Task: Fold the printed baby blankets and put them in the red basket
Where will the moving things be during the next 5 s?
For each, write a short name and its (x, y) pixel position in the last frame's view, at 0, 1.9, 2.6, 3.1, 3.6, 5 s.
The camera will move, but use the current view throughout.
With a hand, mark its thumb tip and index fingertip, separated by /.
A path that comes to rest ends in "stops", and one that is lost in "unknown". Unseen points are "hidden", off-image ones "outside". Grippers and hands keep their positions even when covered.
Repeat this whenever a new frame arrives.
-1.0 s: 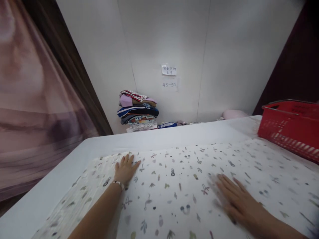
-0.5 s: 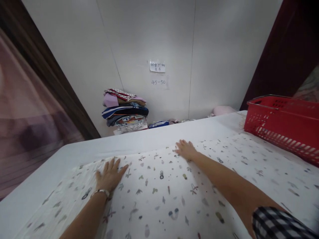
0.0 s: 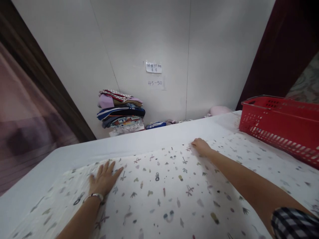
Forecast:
white printed baby blanket: (168, 195) (189, 186) (190, 180) (191, 180) (191, 181) (189, 180)
left hand: (119, 169)/(113, 162) (136, 172)/(142, 164) (145, 177)/(153, 170) (145, 178)/(154, 170) (144, 178)/(153, 170) (142, 177)/(150, 170)
right hand: (194, 145)/(193, 148) (208, 145)/(209, 140) (223, 138)/(224, 137) (226, 136)/(225, 136) (228, 136)/(226, 135) (236, 137)/(238, 135)

